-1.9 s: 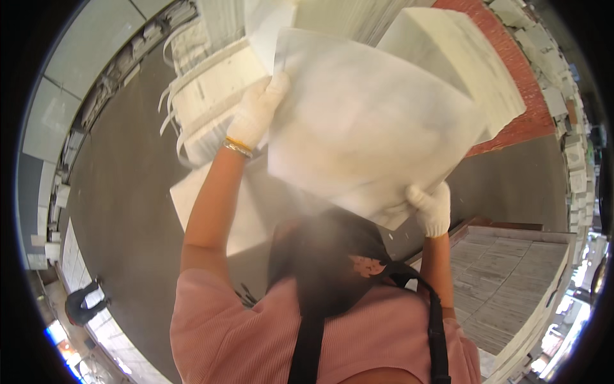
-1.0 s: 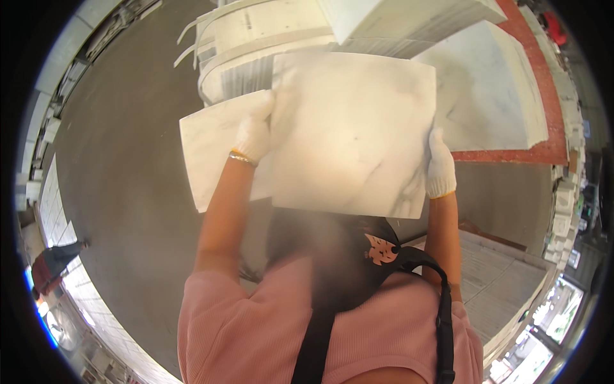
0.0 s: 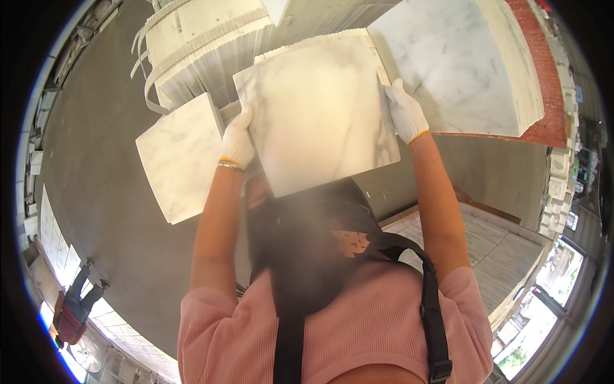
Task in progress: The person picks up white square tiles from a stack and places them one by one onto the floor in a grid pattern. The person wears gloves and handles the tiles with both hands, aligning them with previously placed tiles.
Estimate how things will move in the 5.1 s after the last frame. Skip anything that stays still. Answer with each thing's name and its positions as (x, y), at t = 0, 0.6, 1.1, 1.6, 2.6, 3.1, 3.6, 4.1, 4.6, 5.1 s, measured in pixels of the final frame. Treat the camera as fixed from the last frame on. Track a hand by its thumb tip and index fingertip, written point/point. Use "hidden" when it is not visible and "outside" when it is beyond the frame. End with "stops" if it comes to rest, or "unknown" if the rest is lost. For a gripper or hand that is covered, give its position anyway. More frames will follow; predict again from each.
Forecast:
white marble tile with long grey veins: (319, 113) (312, 112) (312, 113) (314, 112) (283, 104) (218, 115) (194, 101) (168, 126) (192, 159) (195, 160)
left hand: (245, 107)/(258, 103) (241, 109)/(249, 110) (240, 109)/(248, 110) (241, 109)/(250, 111) (198, 142)/(215, 125) (161, 164)/(175, 145) (160, 155)/(172, 134) (192, 96)/(203, 87) (190, 103)/(204, 99) (180, 113)/(192, 105)
right hand: (391, 85)/(379, 91) (379, 121)/(383, 99) (378, 143)/(383, 115) (381, 155)/(386, 128) (447, 84)/(388, 86) (478, 58)/(308, 55) (312, 174)/(272, 59) (297, 202)/(229, 165) (301, 213)/(262, 216) (295, 219)/(289, 206)

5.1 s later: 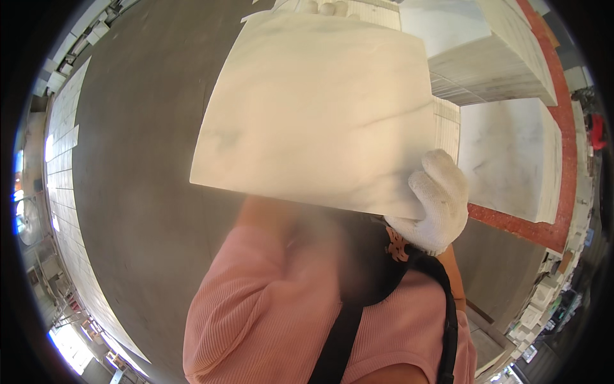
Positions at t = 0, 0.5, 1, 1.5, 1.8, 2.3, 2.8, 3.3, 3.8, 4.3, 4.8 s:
white marble tile with long grey veins: (321, 115) (310, 121) (404, 100) (458, 185) (465, 232) (440, 338) (414, 381) outside outside outside outside
left hand: (313, 76)/(322, 77) (298, 55)/(309, 55) (328, 38)/(335, 36) (440, 93)/(436, 93) (474, 155)/(482, 154) (479, 302)/(478, 294) (454, 361)/(452, 356) outside/(447, 383) outside/(448, 383) (456, 381)/(461, 375) (448, 380)/(444, 375)
right hand: (393, 202)/(418, 182) (386, 200)/(385, 171) (422, 197)/(427, 186) (467, 272)/(456, 245) (443, 303)/(441, 282) (402, 363)/(408, 355) outside outside outside outside outside

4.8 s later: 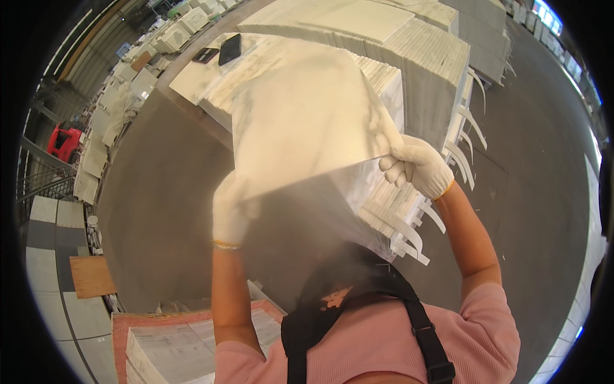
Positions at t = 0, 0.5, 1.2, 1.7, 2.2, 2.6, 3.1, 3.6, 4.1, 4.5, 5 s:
white marble tile with long grey veins: (307, 120) (297, 120) (290, 124) (286, 122) hidden hidden hidden hidden hidden hidden hidden
white marble tile with faint specks: (190, 383) (190, 383) (190, 383) (190, 383) (190, 383) (190, 383) (190, 383) (190, 383) (187, 381) outside outside
left hand: (238, 174)/(249, 175) (221, 171)/(241, 169) (289, 302)/(286, 296) (300, 324)/(298, 320) (296, 344)/(295, 341) (296, 369)/(296, 365) (304, 382)/(301, 379) outside outside/(159, 383) outside outside
right hand: (392, 143)/(379, 150) (384, 154)/(371, 154) (363, 147)/(358, 119) (375, 139)/(373, 122) (296, 250)/(294, 236) (237, 339)/(228, 330) (193, 365)/(180, 362) (179, 370)/(162, 367) (183, 371)/(164, 369) (184, 374)/(168, 373) (225, 382)/(216, 381)

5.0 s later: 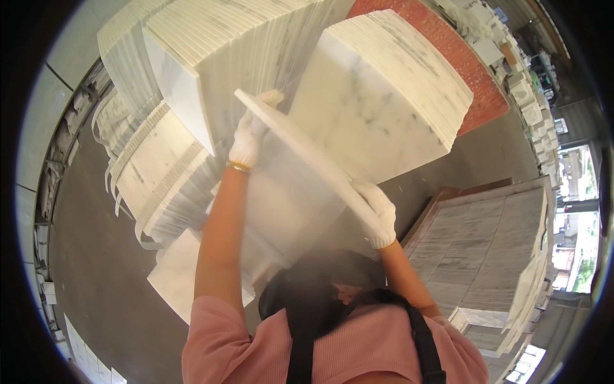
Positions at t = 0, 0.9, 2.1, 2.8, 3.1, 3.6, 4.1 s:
white marble tile with faint specks: (299, 178) (320, 231) (290, 264) (279, 262) (291, 278) (281, 320) (241, 345)
left hand: (260, 105)/(275, 92) (242, 212)/(244, 203) (210, 278)/(216, 262) (226, 232)/(214, 235) (235, 251)/(226, 250) (218, 318)/(215, 313) (195, 359)/(205, 359)
right hand: (356, 201)/(358, 185) (394, 199)/(373, 185) (349, 263)/(331, 252) (343, 266)/(322, 250) (356, 277)/(341, 269) (328, 310)/(315, 304) (402, 109)/(401, 84)

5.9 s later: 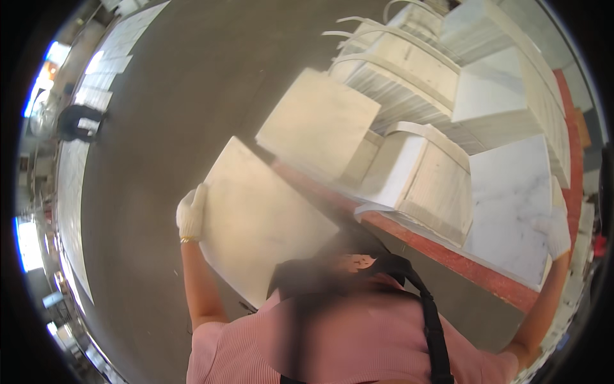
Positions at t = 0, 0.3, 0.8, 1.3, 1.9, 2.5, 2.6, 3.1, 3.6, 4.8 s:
white marble tile with faint specks: (259, 221) (244, 240) (178, 262) (162, 248) (124, 182) (104, 127) (105, 122) (101, 98) (98, 83) (104, 58)
white marble tile with dark spots: (508, 206) (445, 186) (236, 149) (207, 119) (196, 89) (208, 73) (211, 69) (177, 46) (163, 35) (151, 14)
left hand: (200, 190)/(203, 199) (186, 217)/(191, 225) (143, 269)/(154, 275) (136, 270)/(148, 276) (100, 201)/(109, 209) (88, 134)/(92, 143) (88, 129)/(92, 137) (86, 108)/(89, 115) (87, 90)/(89, 96) (93, 66)/(95, 71)
right hand: (534, 219)/(527, 213) (498, 206)/(488, 192) (245, 143)/(257, 130) (206, 115)/(213, 108) (195, 86)/(202, 81) (208, 81)/(214, 77) (209, 79)/(215, 75) (176, 46)/(181, 42) (160, 37)/(163, 36) (150, 9)/(153, 10)

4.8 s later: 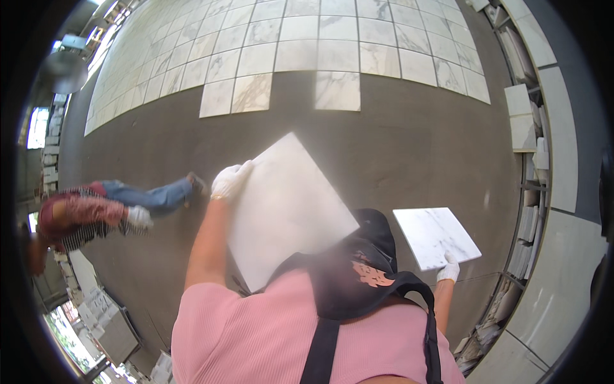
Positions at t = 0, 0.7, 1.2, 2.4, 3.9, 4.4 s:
white marble tile with faint specks: (286, 209) (289, 188) (296, 196) (298, 195) (296, 182) (297, 183)
white marble tile with dark spots: (436, 236) (412, 125) (394, 94) (384, 95) (385, 103) (383, 101)
left hand: (248, 165)/(243, 174) (250, 153)/(252, 170) (259, 162)/(258, 178) (262, 171)/(263, 188) (270, 157)/(270, 174) (267, 157)/(268, 173)
right hand: (445, 253)/(443, 248) (421, 136)/(420, 137) (401, 100)/(399, 103) (385, 105)/(385, 106) (385, 118)/(385, 118) (384, 118)/(383, 116)

